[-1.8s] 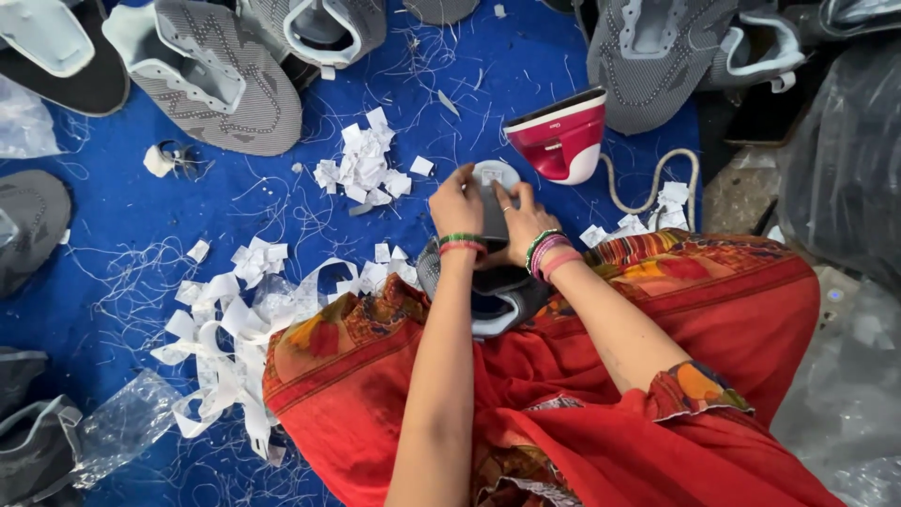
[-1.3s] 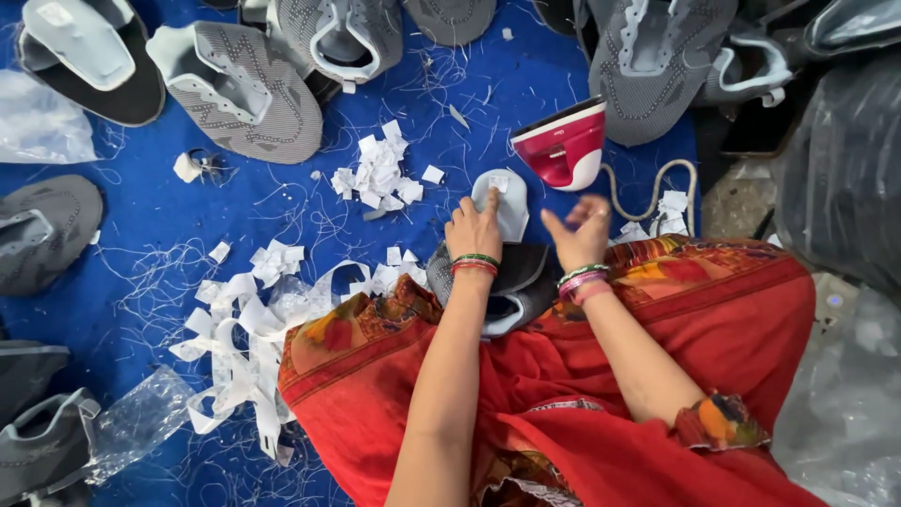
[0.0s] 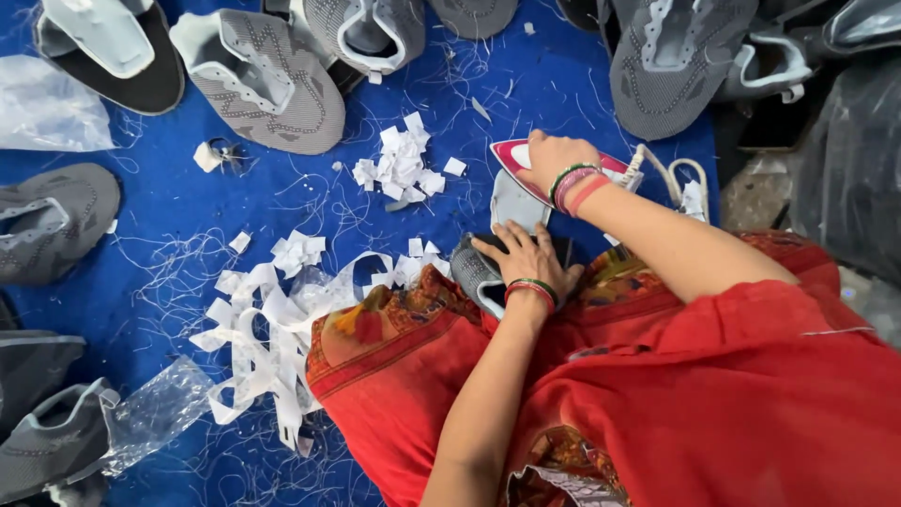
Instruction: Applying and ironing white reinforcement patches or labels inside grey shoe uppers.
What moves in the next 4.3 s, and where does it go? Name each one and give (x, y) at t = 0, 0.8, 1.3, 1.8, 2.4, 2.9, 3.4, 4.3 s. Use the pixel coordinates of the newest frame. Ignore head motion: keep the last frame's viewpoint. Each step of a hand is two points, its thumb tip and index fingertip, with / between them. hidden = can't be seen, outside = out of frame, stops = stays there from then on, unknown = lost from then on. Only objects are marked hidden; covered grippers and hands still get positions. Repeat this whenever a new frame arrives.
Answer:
pink and white iron: (560, 165) (548, 176) (554, 167) (647, 94) (627, 169) stops
grey shoe upper: (504, 258) (502, 259) (504, 257) (519, 252) (698, 57) hidden hidden hidden
grey shoe upper: hidden hidden hidden hidden hidden outside outside (572, 281)
left hand: (580, 271)/(534, 224) (571, 273)/(533, 225) (569, 273)/(531, 226) (555, 262)/(544, 223) (691, 192)/(696, 116) outside outside (539, 249)/(520, 244)
right hand: (520, 179)/(544, 148) (512, 189)/(533, 153) (510, 178)/(532, 146) (602, 100)/(640, 95) (576, 182)/(610, 164) unknown

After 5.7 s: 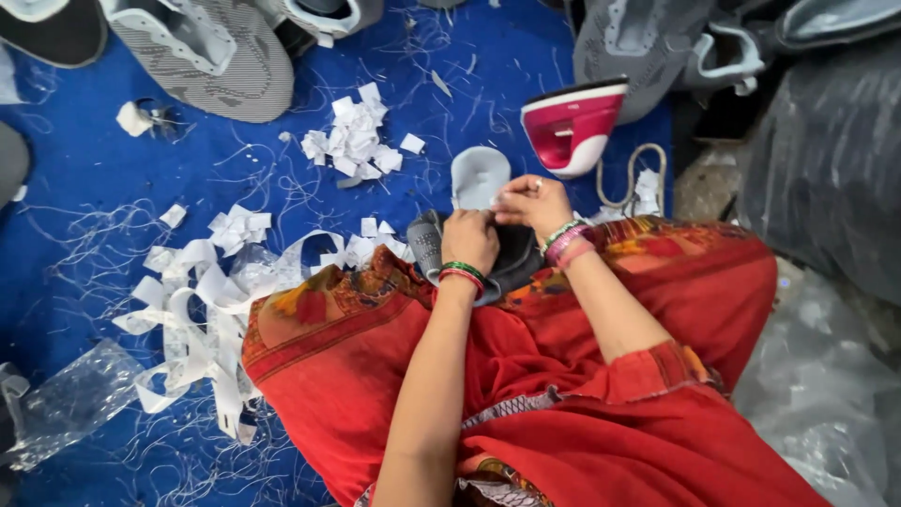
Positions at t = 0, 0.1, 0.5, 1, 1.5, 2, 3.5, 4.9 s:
pink and white iron: (572, 130) (572, 130) (572, 130) (572, 130) (559, 177) (551, 166) (550, 163) (520, 57)
small white label: hidden (484, 180) (475, 170) (482, 167) (485, 169) hidden hidden (494, 164)
left hand: (489, 225)/(495, 220) (488, 223)/(494, 218) (488, 206)/(473, 170) (487, 207)/(474, 169) (492, 209)/(476, 169) (513, 215)/(484, 183) (540, 258)/(504, 213) (544, 261)/(504, 210)
right hand: (505, 193)/(506, 190) (492, 177)/(493, 175) (485, 166)/(487, 167) (566, 177)/(593, 176) (529, 202)/(560, 168) (506, 186)/(527, 149) (514, 189)/(532, 156) (503, 75)/(543, 49)

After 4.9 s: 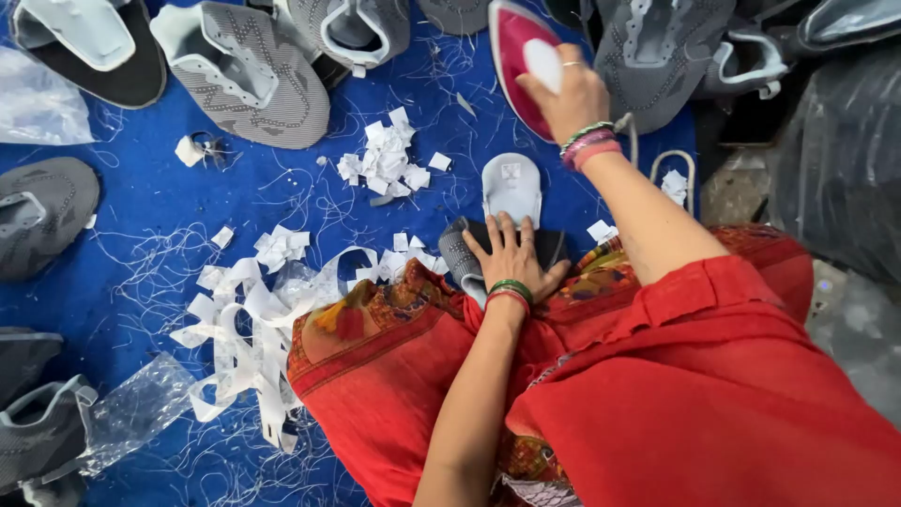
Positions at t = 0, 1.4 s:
pink and white iron: (532, 68) (561, 136)
grey shoe upper: (504, 242) (488, 230)
left hand: (566, 266)/(523, 217) (481, 278)/(441, 252)
right hand: (517, 86)/(554, 59) (511, 178)/(514, 166)

